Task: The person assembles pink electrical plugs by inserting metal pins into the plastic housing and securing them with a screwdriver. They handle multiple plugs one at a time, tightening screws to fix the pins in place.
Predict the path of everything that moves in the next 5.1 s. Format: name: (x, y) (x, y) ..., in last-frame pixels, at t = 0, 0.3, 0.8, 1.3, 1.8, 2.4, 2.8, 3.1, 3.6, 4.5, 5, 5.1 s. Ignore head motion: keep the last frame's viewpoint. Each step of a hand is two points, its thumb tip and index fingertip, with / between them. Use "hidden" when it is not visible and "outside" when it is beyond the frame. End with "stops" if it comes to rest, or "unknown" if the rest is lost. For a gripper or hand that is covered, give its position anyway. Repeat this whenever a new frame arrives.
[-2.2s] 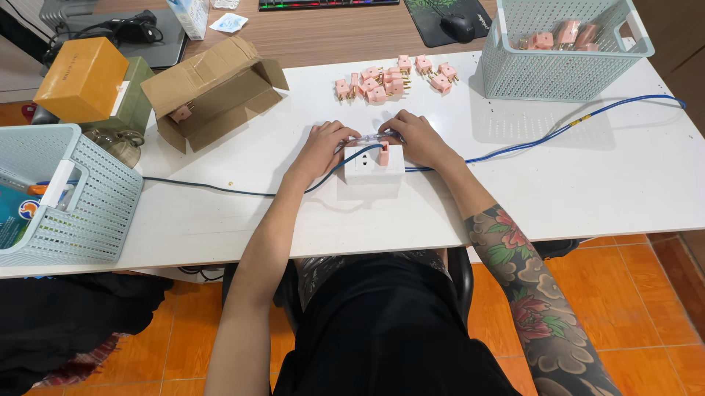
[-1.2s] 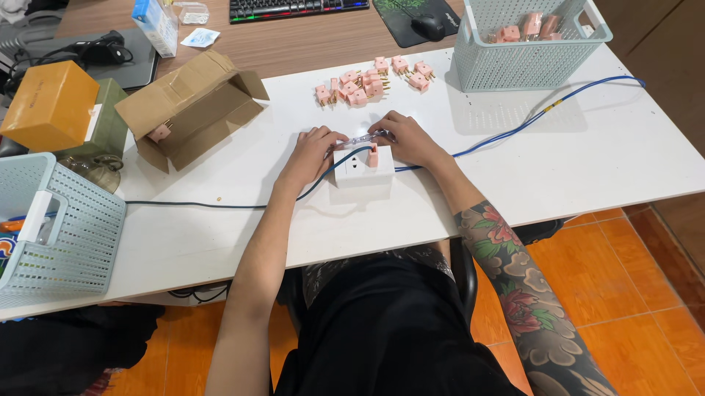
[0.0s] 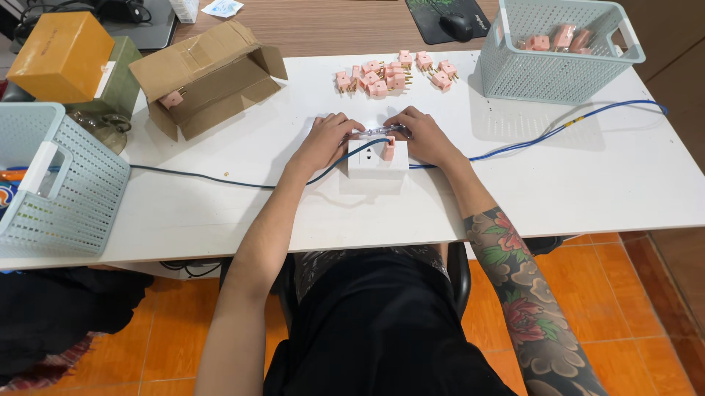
pink plug with dark cord: (389, 150) (389, 150) (389, 150) (389, 150) (389, 150) (389, 134) (394, 125) (393, 119) (355, 97) (364, 121) (374, 123) (373, 121)
white socket box with blue cord: (378, 157) (378, 157) (378, 157) (378, 157) (378, 158) (377, 152) (378, 149) (379, 148) (378, 147) (438, 104) (448, 104) (447, 103)
left hand: (347, 142)/(360, 129) (348, 142)/(361, 129) (352, 140)/(361, 129) (352, 140)/(361, 129) (374, 175)/(370, 131) (371, 167)/(365, 136) (374, 165)/(364, 139) (381, 167)/(373, 123) (330, 104)/(340, 107) (338, 118)/(345, 117) (344, 121)/(353, 120) (347, 120)/(352, 119)
right hand: (387, 132)/(388, 124) (387, 133)/(387, 124) (386, 133)/(387, 124) (386, 133)/(387, 124) (396, 118)/(394, 115) (381, 142)/(384, 131) (383, 130)/(386, 121) (380, 128)/(384, 109) (376, 165)/(377, 132) (430, 120)/(440, 91) (436, 118)/(449, 89) (436, 118)/(449, 90)

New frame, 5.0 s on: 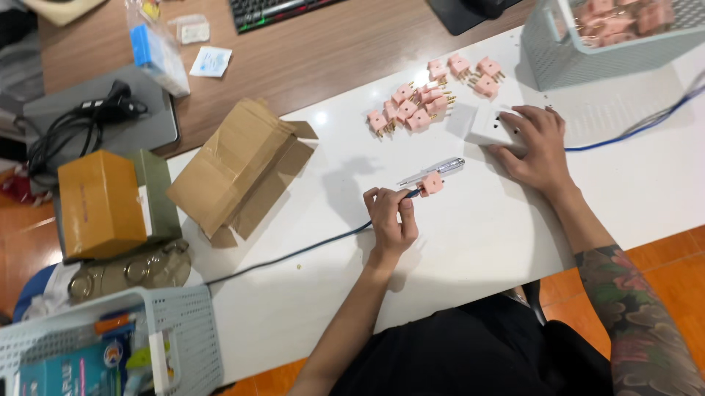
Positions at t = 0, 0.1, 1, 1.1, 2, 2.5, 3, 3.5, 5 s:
pink plug with dark cord: (432, 183) (430, 181) (425, 200) (422, 198) (431, 193) (427, 203) (428, 205) (427, 204) (422, 206)
clear-handled screwdriver: (438, 169) (438, 169) (446, 171) (443, 167) (480, 152) (450, 187) (447, 191) (446, 188) (440, 197)
left hand: (406, 200)/(413, 193) (409, 199)/(412, 192) (414, 208)/(413, 209) (413, 213)/(411, 211) (436, 210)/(433, 199) (441, 210)/(426, 189) (446, 211)/(424, 175) (446, 212)/(425, 178) (435, 215)/(425, 185)
right hand: (492, 148)/(501, 114) (491, 148)/(501, 115) (447, 176)/(446, 168) (451, 175)/(449, 166) (476, 154)/(481, 128) (448, 193)/(445, 172) (442, 196)/(439, 177) (442, 193)/(440, 175) (441, 203)/(431, 191)

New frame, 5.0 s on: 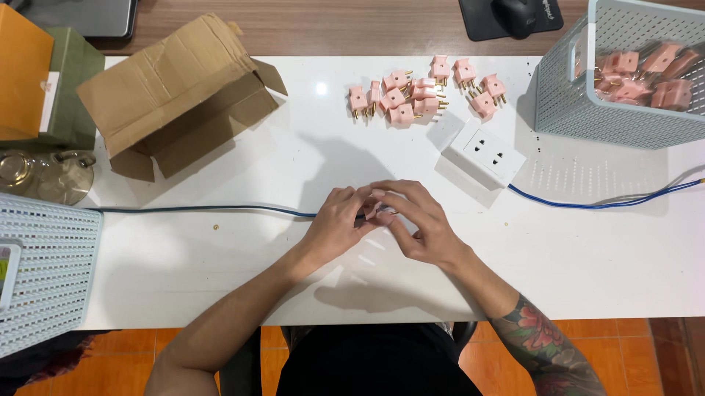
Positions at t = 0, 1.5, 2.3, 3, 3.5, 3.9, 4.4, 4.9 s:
pink plug with dark cord: (371, 210) (372, 207) (373, 207) (368, 198) (344, 166) (347, 174) (376, 211) (375, 213)
clear-handled screwdriver: (382, 206) (393, 208) (392, 209) (403, 201) (410, 196) (407, 189) (436, 181) (413, 203)
left hand: (380, 224)/(380, 189) (382, 219)/(381, 187) (380, 221)/(382, 191) (360, 195)/(365, 182) (343, 174)/(341, 151) (355, 184)/(342, 156) (376, 218)/(381, 198) (376, 224)/(375, 198)
right hand: (383, 212)/(374, 195) (397, 211)/(389, 200) (402, 212)/(389, 199) (393, 201)/(388, 193) (378, 211)/(371, 202) (376, 201)/(365, 188) (423, 182)/(436, 148) (382, 226)/(384, 202)

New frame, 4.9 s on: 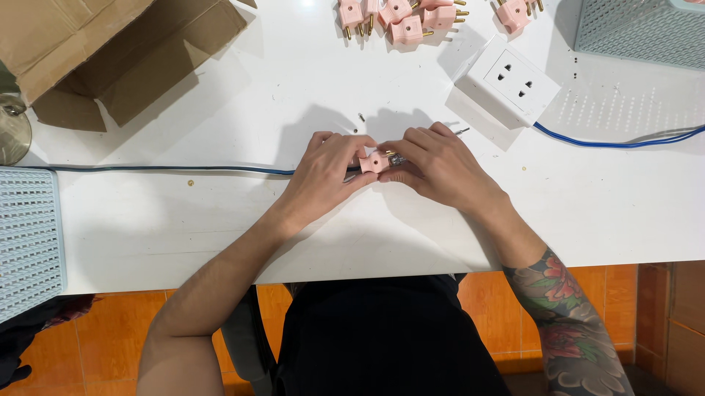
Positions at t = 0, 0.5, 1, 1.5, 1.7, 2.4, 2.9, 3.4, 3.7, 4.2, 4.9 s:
pink plug with dark cord: (374, 162) (374, 160) (376, 157) (358, 167) (365, 170) (381, 175) (384, 173) (381, 170) (382, 170) (382, 172) (393, 171)
clear-handled screwdriver: (419, 150) (407, 155) (402, 153) (419, 159) (433, 141) (444, 143) (443, 145) (421, 167) (419, 170) (404, 171) (409, 175)
pink plug cover half: hidden hidden hidden (384, 167) (397, 142) (401, 134) stops
left hand: (375, 174)/(374, 144) (378, 179)/(371, 133) (374, 173)/(376, 150) (380, 190)/(379, 146) (378, 195)/(386, 154) (379, 189)/(398, 178) (386, 186)/(387, 170) (384, 181)/(382, 168) (386, 181)/(380, 168) (389, 182)/(378, 171) (385, 175)/(387, 162)
right hand: (383, 177)/(384, 148) (380, 171)/(385, 148) (379, 178)/(387, 141) (389, 171)/(389, 155) (405, 146)/(404, 130) (433, 137)/(437, 114) (439, 155)/(445, 130) (406, 179)/(412, 155) (408, 179)/(405, 156) (416, 179)/(394, 176) (398, 196)/(391, 187)

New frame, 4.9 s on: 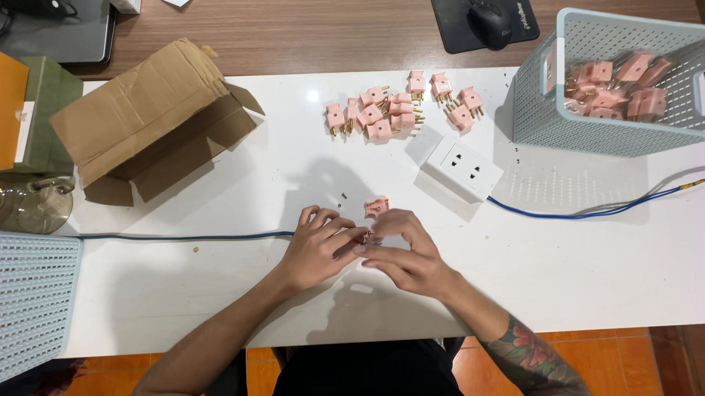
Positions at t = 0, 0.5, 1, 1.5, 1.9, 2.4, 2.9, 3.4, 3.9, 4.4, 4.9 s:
clear-handled screwdriver: (373, 241) (368, 250) (365, 237) (367, 236) (408, 213) (399, 215) (386, 224) (374, 229) (373, 234) stops
small pink cord clamp: hidden hidden hidden hidden (355, 219) (330, 200) stops
left hand: (363, 241)/(364, 230) (364, 243)/(364, 229) (365, 245)/(361, 229) (364, 244)/(362, 227) (357, 232)/(354, 214) (334, 206)/(334, 194) (363, 240)/(362, 226) stops
right hand: (365, 258)/(359, 251) (360, 266)/(351, 265) (362, 254)/(355, 248) (368, 244)/(360, 229) (416, 218)/(420, 191) (397, 218)/(409, 200) (383, 229)/(390, 213) (377, 237)/(369, 227) (375, 238)/(366, 225) (377, 239)/(368, 229) (376, 241)/(366, 231)

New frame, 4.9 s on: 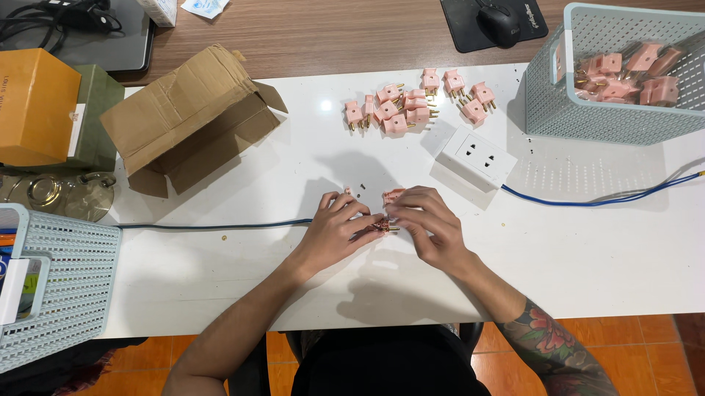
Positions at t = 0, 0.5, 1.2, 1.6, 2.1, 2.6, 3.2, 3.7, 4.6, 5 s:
clear-handled screwdriver: (392, 217) (397, 210) (399, 215) (398, 219) (400, 220) (399, 226) (388, 230) (389, 227) stops
right hand: (397, 221)/(388, 212) (398, 213)/(390, 196) (399, 219)/(402, 199) (393, 225)/(401, 210) (391, 227)/(407, 211) (390, 233)/(409, 218) (388, 235)/(382, 219) (394, 233)/(381, 222) (393, 234)/(383, 228) (387, 240)/(379, 230)

